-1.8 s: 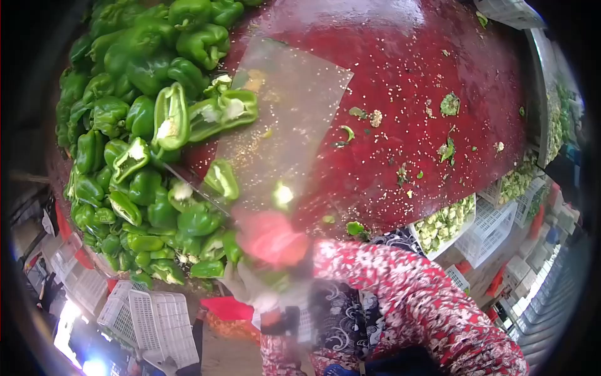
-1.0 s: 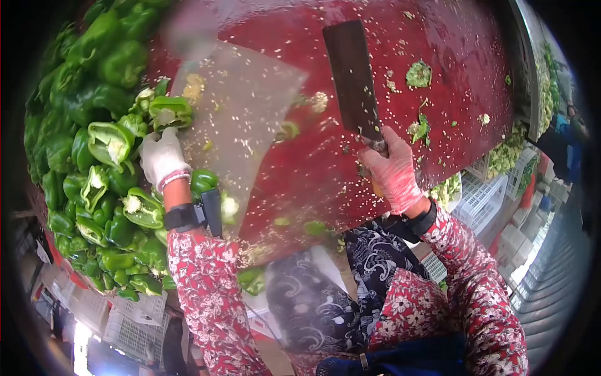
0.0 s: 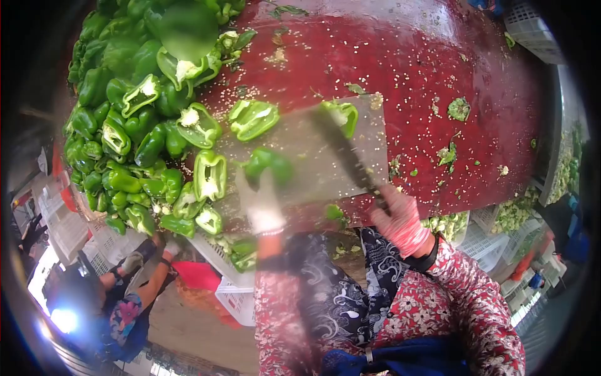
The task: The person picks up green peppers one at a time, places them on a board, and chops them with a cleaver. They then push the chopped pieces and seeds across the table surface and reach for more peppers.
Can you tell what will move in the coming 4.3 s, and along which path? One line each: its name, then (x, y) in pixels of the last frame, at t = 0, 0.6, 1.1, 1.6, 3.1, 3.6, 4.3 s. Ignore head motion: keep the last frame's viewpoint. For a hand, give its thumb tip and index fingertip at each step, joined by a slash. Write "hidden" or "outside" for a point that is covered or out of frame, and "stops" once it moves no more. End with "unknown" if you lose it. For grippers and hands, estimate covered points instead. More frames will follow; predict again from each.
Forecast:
steel cleaver: (343, 150) (284, 170) (361, 145) (359, 146) (332, 144) (326, 153) (331, 149)
green bell pepper: hidden hidden hidden hidden (149, 131) (142, 128) (300, 153)
left hand: (268, 173)/(240, 168) (267, 172)/(240, 161) (282, 147)/(251, 135) (105, 193)/(83, 197) (141, 196)/(111, 182) (138, 120)/(141, 118) (296, 165)/(273, 148)
right hand: (374, 206)/(373, 193) (308, 198)/(308, 184) (385, 200)/(383, 182) (375, 196)/(374, 183) (354, 203)/(355, 191) (344, 206)/(348, 197) (351, 210)/(354, 196)

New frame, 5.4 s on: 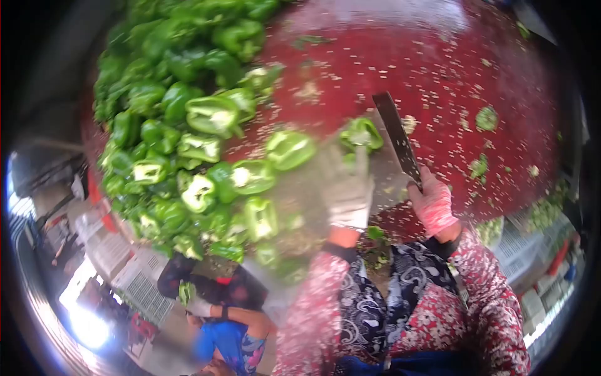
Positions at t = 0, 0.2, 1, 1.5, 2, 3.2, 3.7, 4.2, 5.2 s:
steel cleaver: (396, 134) (346, 159) (308, 159) (338, 196) (298, 201) (392, 147) (426, 137) (398, 179) (347, 169)
short green pepper half: (361, 135) (313, 149) hidden hidden hidden hidden hidden hidden hidden
ribbed green pepper half: (290, 149) (279, 149) (241, 148) hidden hidden hidden hidden hidden hidden
green bell pepper: (160, 136) (160, 136) (155, 123) (303, 185) (294, 186) hidden hidden hidden hidden
glossy green pepper: (180, 102) (180, 102) (180, 102) (180, 102) (180, 102) (180, 102) (215, 117) (359, 168) (321, 172)
left hand: (363, 174)/(355, 144) (309, 169)/(298, 159) (165, 123)/(145, 119) (303, 196)/(276, 184) (282, 194)/(271, 188) (211, 145)/(188, 133) (227, 123)/(193, 118) (356, 175)/(337, 167) (329, 186)/(294, 172)
right hand: (413, 182)/(414, 166) (371, 206)/(369, 193) (337, 210)/(341, 200) (373, 238)/(376, 228) (364, 232)/(351, 213) (406, 190)/(413, 183) (430, 188)/(432, 176) (415, 223)/(420, 211) (368, 219)/(370, 208)

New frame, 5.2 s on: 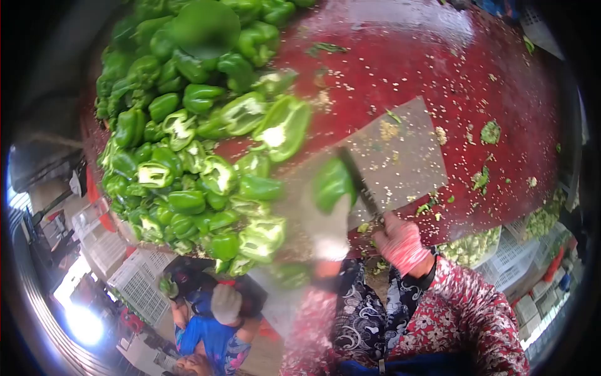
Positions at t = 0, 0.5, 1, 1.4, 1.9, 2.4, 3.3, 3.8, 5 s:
steel cleaver: (357, 180) (346, 171) (376, 178) (415, 185) (407, 214) (378, 202) (391, 215) (410, 181) (399, 152)
creased green pepper: (203, 98) (207, 96) (212, 134) (357, 164) (380, 197) (365, 199) (362, 186) (365, 181) hidden
left hand: (341, 197)/(306, 182) (195, 85)/(190, 102) (196, 139)/(208, 126) (349, 159)/(351, 153) (381, 208)/(368, 191) (363, 205)/(350, 196) (355, 197)/(346, 186) (365, 192)/(351, 178) (150, 160)/(143, 147)
right hand: (376, 230)/(378, 219) (369, 221)/(377, 216) (393, 238)/(394, 228) (436, 236)/(437, 226) (438, 254)/(444, 244) (419, 237)/(416, 225) (428, 243)/(430, 228) (434, 230)/(435, 218) (408, 200)/(418, 186)

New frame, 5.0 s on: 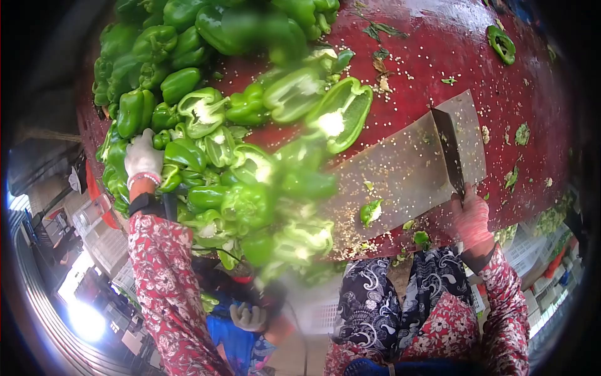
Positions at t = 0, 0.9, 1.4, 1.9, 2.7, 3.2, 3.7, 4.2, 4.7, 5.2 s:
steel cleaver: (448, 149) (447, 149) (441, 152) (459, 180) (453, 170) (345, 226) (450, 171) (465, 171) (405, 155) (434, 161)
lobed green pepper: (135, 111) (138, 105) (144, 130) (429, 172) (422, 170) hidden hidden hidden hidden hidden
curved dark green pepper: (285, 39) (285, 39) (285, 39) (285, 39) (285, 39) (285, 39) (280, 40) (432, 164) (420, 166) (406, 169)
left hand: (161, 151)/(152, 135) (152, 115)/(122, 120) (165, 144)/(117, 142) (437, 185)/(396, 172) (420, 185)/(382, 171) (281, 218)/(222, 232) (308, 40)/(257, 29) (440, 168)/(416, 149) (422, 169)/(402, 154) (421, 180)/(389, 162)
right hand: (457, 198)/(464, 184) (459, 196)/(465, 185) (456, 202)/(460, 192) (470, 234)/(475, 222) (467, 221)/(468, 210) (393, 249)/(384, 236) (461, 222)/(464, 212) (480, 230)/(483, 223) (427, 224)/(426, 214) (443, 225)/(445, 214)

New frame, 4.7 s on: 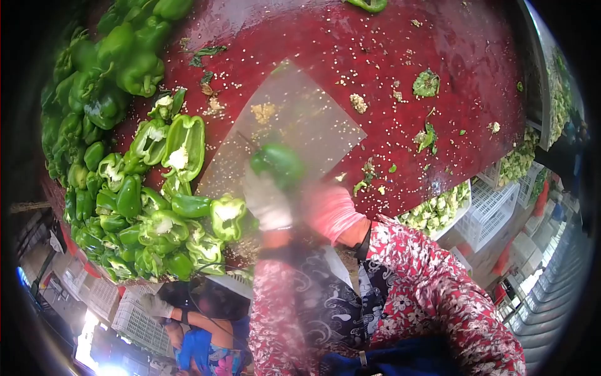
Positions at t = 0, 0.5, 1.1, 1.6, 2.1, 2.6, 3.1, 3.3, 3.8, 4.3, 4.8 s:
steel cleaver: (263, 158) (272, 159) (305, 141) (311, 142) (317, 190) (313, 167) (192, 254) (207, 193) (319, 153) (316, 163) (283, 164)
curved dark green pepper: (278, 164) (255, 174) hidden hidden hidden hidden hidden hidden hidden hidden hidden
smooth green pepper: (116, 45) (116, 45) (119, 43) (298, 167) (292, 168) (289, 166) (125, 256) hidden hidden hidden hidden
large round green pepper: (142, 73) (142, 73) (142, 73) (142, 73) (142, 73) (142, 73) (142, 73) (142, 73) (179, 87) (277, 166) (282, 160)
left hand: (265, 170)/(247, 161) (261, 182)/(228, 175) (119, 59)/(112, 77) (315, 200)/(309, 198) (282, 171)/(270, 161) (276, 175)/(264, 163) (136, 250)/(114, 257) (92, 191)/(78, 198) (193, 107)/(186, 123) (273, 192)/(252, 182) (276, 169)/(250, 161)
right hand: (308, 218)/(306, 208) (300, 221)/(303, 208) (331, 199)/(337, 188) (343, 198)/(353, 191) (350, 231)/(359, 221) (347, 211)/(349, 202) (239, 265)/(234, 258) (244, 227)/(247, 216) (337, 208)/(342, 200) (351, 215)/(358, 207) (326, 218)/(331, 210)

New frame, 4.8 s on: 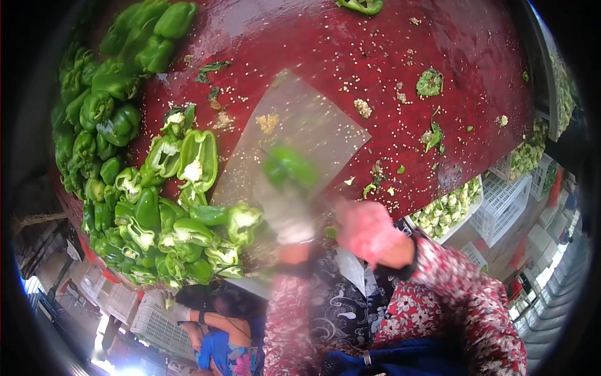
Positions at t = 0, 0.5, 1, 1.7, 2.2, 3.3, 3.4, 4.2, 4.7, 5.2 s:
steel cleaver: (291, 174) (338, 133) (195, 261) (281, 133) (287, 130) (268, 145) (274, 146) (275, 118) (275, 101) (279, 117)
large round green pepper: (290, 169) (276, 183) (170, 256) hidden hidden hidden hidden hidden hidden hidden
green bell pepper: (97, 108) (97, 108) (97, 108) (99, 104) (224, 148) (282, 139) (289, 128) hidden hidden hidden
dark green pepper: (119, 124) (119, 124) (119, 124) (119, 124) (119, 124) (119, 124) (119, 124) (119, 124) (116, 115) (143, 125)
left hand: (285, 178)/(260, 171) (273, 192)/(250, 183) (176, 274)/(163, 267) (96, 95)/(82, 115) (223, 155)/(200, 148) (272, 157)/(258, 153) (270, 158)/(255, 152) (156, 289)/(146, 293) (124, 111)/(97, 121) (144, 123)/(116, 140)
right hand: (334, 223)/(339, 215) (359, 185)/(361, 173) (238, 268)/(226, 263) (315, 171)/(318, 161) (318, 170)/(322, 158) (309, 194)/(309, 193) (316, 191)/(314, 186) (249, 251)/(249, 241) (315, 142)/(319, 131) (317, 151)/(316, 136)

